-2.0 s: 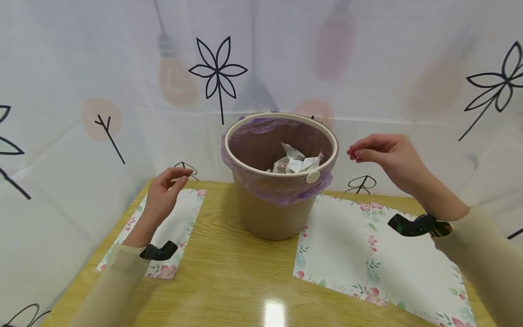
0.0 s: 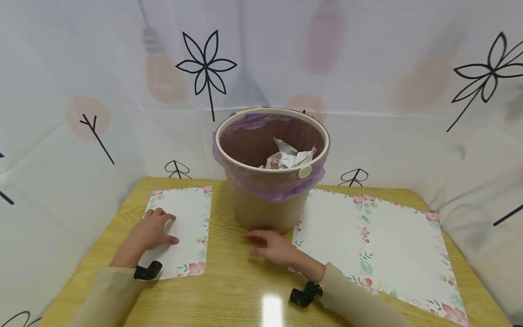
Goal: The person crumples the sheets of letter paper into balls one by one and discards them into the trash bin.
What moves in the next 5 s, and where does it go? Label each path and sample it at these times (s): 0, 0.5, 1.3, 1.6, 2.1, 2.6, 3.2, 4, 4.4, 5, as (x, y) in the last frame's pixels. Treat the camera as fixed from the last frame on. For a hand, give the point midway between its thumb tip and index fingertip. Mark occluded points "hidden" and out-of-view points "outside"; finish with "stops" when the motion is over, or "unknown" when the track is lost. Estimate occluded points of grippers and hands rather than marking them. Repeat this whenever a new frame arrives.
floral-bordered letter paper: (175, 231) (196, 239) (206, 230) (208, 228) (208, 224) (210, 224) (208, 230) (205, 228) (204, 230) (208, 230)
left hand: (183, 232) (202, 232) (210, 221) (214, 215) (217, 219) (217, 227) (212, 231) (200, 222) (178, 211) (200, 218)
right hand: (253, 244) (236, 240) (226, 238) (228, 235) (230, 231) (229, 229) (223, 227) stops

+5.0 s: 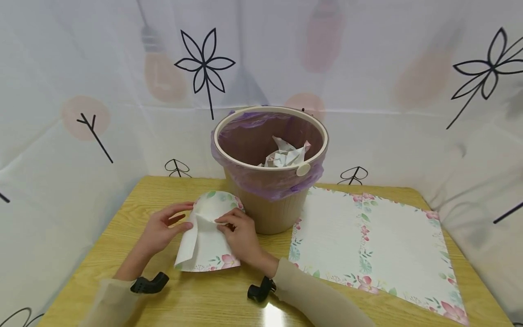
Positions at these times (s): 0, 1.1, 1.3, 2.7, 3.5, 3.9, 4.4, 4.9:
floral-bordered letter paper: (207, 228) (196, 212) (194, 207) (211, 212) (211, 215) (213, 215) (216, 218) (216, 226)
left hand: (199, 217) (182, 206) (179, 203) (212, 219) (218, 225) (221, 226) (218, 214) (222, 218)
right hand: (222, 226) (221, 229) (214, 239) (214, 224) (219, 225) (224, 223) (225, 225) (226, 233)

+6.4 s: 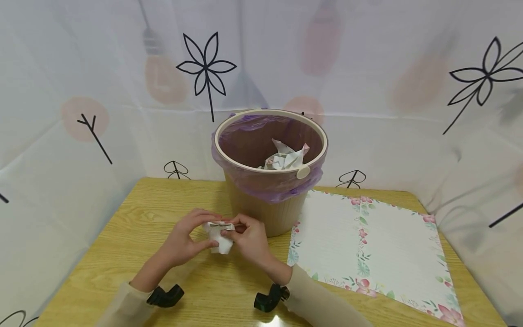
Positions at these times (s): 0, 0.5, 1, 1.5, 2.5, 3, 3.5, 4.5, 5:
floral-bordered letter paper: (221, 235) (221, 234) (220, 231) (217, 227) (216, 227) (218, 225) (221, 227) (223, 231) (223, 232)
left hand: (226, 234) (232, 236) (231, 237) (221, 230) (225, 227) (222, 223) (223, 224) (222, 235) (223, 237)
right hand: (229, 231) (234, 227) (234, 227) (226, 229) (229, 231) (231, 230) (232, 230) (243, 230) (236, 234)

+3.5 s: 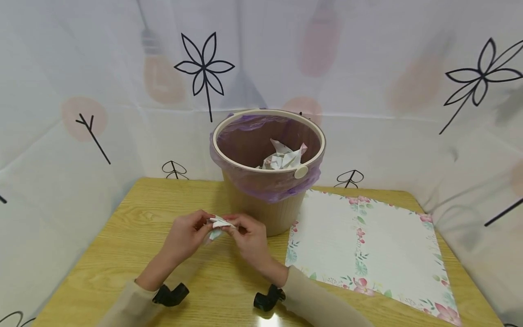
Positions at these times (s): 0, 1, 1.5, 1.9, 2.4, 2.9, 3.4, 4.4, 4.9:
floral-bordered letter paper: (219, 226) (221, 231) (222, 232) (222, 232) (224, 232) (225, 231) (228, 231) (244, 232) (267, 227)
left hand: (221, 223) (220, 234) (222, 236) (227, 230) (228, 233) (231, 233) (232, 228) (229, 215) (210, 160)
right hand: (230, 230) (241, 230) (234, 233) (233, 233) (230, 238) (237, 236) (238, 232) (258, 232) (282, 229)

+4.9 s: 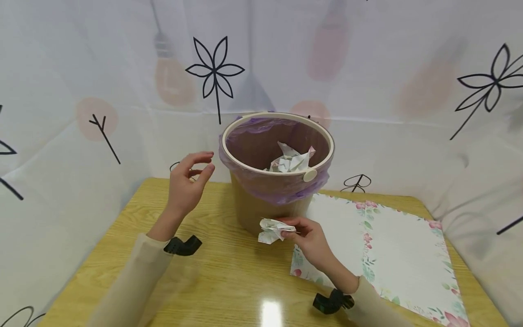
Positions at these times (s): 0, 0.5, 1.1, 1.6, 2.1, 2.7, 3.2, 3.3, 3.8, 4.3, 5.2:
floral-bordered letter paper: (274, 230) (304, 227) (337, 209) (365, 178) (362, 141) (314, 122) (290, 129) (285, 131) (271, 134) (255, 158) (255, 158)
left hand: (219, 162) (235, 150) (240, 154) (240, 152) (240, 152) (240, 153) (239, 153) (240, 153) (239, 153) (241, 152) (227, 152)
right hand: (289, 231) (319, 229) (354, 211) (383, 182) (382, 138) (330, 115) (298, 117) (294, 120) (280, 124) (278, 121) (343, 135)

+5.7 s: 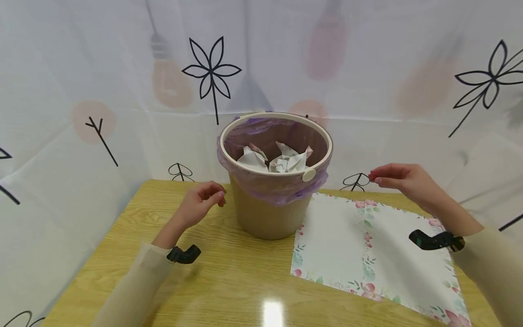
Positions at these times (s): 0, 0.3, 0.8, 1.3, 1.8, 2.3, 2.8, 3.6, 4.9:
floral-bordered letter paper: (409, 259) (409, 259) (409, 259) (403, 255) (397, 253) (384, 246) (381, 246) (370, 234) (352, 243)
left hand: (231, 195) (254, 227) (310, 262) (356, 249) (368, 241) (371, 249) (373, 248) (375, 237) (352, 238)
right hand: (382, 178) (398, 208) (429, 233) (423, 244) (424, 243) (415, 244) (410, 249) (386, 231) (358, 226)

